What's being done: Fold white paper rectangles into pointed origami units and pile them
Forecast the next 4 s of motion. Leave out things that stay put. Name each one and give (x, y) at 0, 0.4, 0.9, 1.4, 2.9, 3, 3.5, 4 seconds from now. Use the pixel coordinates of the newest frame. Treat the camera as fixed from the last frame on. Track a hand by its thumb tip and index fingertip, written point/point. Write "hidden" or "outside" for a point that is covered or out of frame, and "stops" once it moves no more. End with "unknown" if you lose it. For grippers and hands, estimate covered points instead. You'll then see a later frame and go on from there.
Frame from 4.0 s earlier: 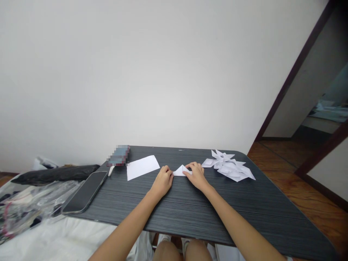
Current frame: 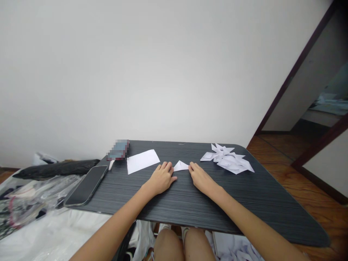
folded white origami paper: (181, 166) (183, 166) (184, 155) (185, 158) (186, 163) stops
left hand: (177, 177)/(175, 171) (182, 169)/(180, 168) (184, 160)/(182, 163) (180, 157)/(182, 154) (188, 162)/(184, 151) stops
right hand: (193, 172)/(189, 172) (194, 170)/(189, 171) (184, 159)/(183, 161) (189, 157)/(185, 153) (189, 159)/(189, 161) (190, 158)/(189, 161) (191, 161)/(189, 160) (192, 159)/(190, 164)

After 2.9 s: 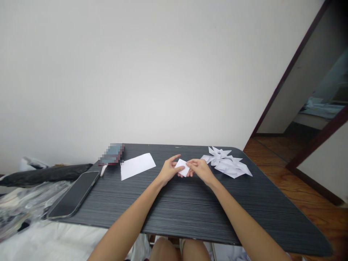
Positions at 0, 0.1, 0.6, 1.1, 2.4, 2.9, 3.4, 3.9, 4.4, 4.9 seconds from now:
left hand: (185, 167)/(181, 155) (185, 166)/(180, 154) (184, 166)/(181, 155) (184, 167)/(182, 156) (183, 175)/(183, 177) (179, 170)/(181, 173) (177, 169)/(179, 170) (176, 171)/(181, 169) (177, 168)/(178, 167) (180, 166)/(180, 163)
right hand: (186, 163)/(186, 165) (187, 163)/(186, 166) (188, 165)/(186, 164) (189, 163)/(188, 168) (190, 173)/(187, 173) (190, 170)/(187, 171) (187, 170)/(188, 170) (189, 169)/(186, 167) (189, 169)/(186, 167) (186, 165)/(187, 167)

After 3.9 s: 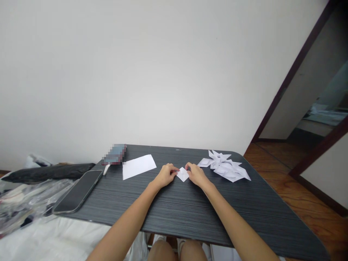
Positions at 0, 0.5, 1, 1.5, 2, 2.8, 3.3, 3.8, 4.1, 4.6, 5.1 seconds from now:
folded white origami paper: (183, 174) (183, 173) (183, 169) (182, 172) (182, 171) (184, 173) (184, 172) (185, 172) (186, 171) (182, 166) (183, 165)
left hand: (176, 172)/(180, 171) (177, 170)/(178, 169) (180, 168)/(180, 165) (180, 175)/(181, 178) (178, 171)/(179, 172) (180, 175)/(180, 181) (179, 173)/(176, 176) (180, 177)/(184, 179) (184, 173)/(182, 174) (182, 169)/(181, 171) (183, 169)/(182, 170)
right hand: (189, 172)/(186, 170) (189, 171)/(186, 170) (186, 167)/(187, 169) (187, 176)/(183, 176) (187, 171)/(182, 172) (191, 176)/(188, 178) (189, 172)/(189, 174) (191, 172)/(188, 172) (193, 169)/(189, 170) (185, 169)/(184, 171) (184, 168)/(182, 170)

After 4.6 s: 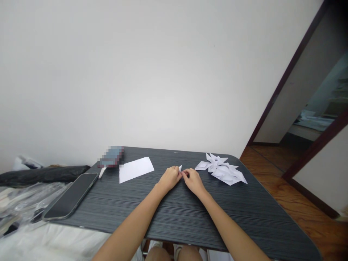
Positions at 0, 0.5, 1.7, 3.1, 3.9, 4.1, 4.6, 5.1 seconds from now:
left hand: (181, 172)/(179, 174) (181, 172)/(180, 173) (178, 169)/(179, 166) (184, 177)/(181, 173) (182, 173)/(183, 171) (180, 171)/(183, 166) (180, 176)/(183, 169) (179, 178)/(183, 171)
right hand: (183, 172)/(182, 175) (182, 171)/(180, 173) (183, 169)/(179, 166) (184, 170)/(183, 172) (183, 171)/(182, 171) (184, 170)/(183, 171) (188, 170)/(186, 171) (186, 176)/(185, 176)

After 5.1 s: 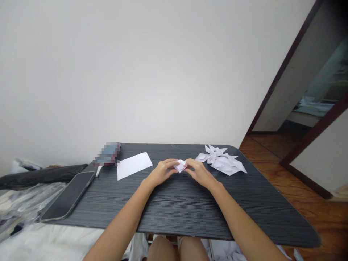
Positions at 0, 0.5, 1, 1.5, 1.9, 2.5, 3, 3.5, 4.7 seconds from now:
folded white origami paper: (181, 165) (180, 164) (181, 164) (180, 163) (180, 163) (180, 166) (179, 170) (179, 171) (194, 156)
left hand: (178, 171)/(182, 164) (179, 170)/(181, 165) (176, 168)/(176, 168) (178, 168)/(178, 164) (179, 167)/(179, 161) (180, 168)/(180, 167) (177, 167)/(179, 171) (181, 172)/(179, 177) (159, 159)/(152, 150)
right hand: (185, 169)/(184, 169) (185, 168)/(182, 165) (185, 167)/(185, 169) (185, 168)/(185, 171) (184, 168)/(186, 171) (183, 168)/(182, 169) (184, 167)/(179, 170) (181, 172)/(179, 175) (202, 157)/(197, 152)

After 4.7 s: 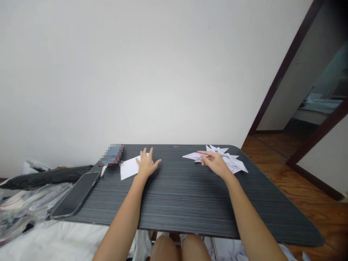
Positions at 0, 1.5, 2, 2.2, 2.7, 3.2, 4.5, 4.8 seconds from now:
folded white origami paper: (195, 156) (203, 169) stops
pad of white paper: (135, 166) (157, 164) (158, 165) (159, 165) (159, 166) (162, 162) (138, 162) (138, 162)
white paper sheet: hidden hidden hidden hidden (160, 161) (146, 152) (173, 162) (178, 160)
left hand: (161, 159)/(154, 151) (170, 164)/(172, 161) (172, 163)/(174, 159) (172, 165)/(174, 160) (171, 164)/(173, 161) (140, 149)/(140, 147) (158, 151)/(158, 152) (169, 157)/(170, 156)
right hand: (202, 157)/(197, 153) (171, 166)/(169, 165) (175, 160)/(172, 157) (173, 162)/(172, 157) (173, 164)/(171, 157) (179, 164)/(175, 162) (192, 153)/(184, 157) (185, 159)/(181, 161)

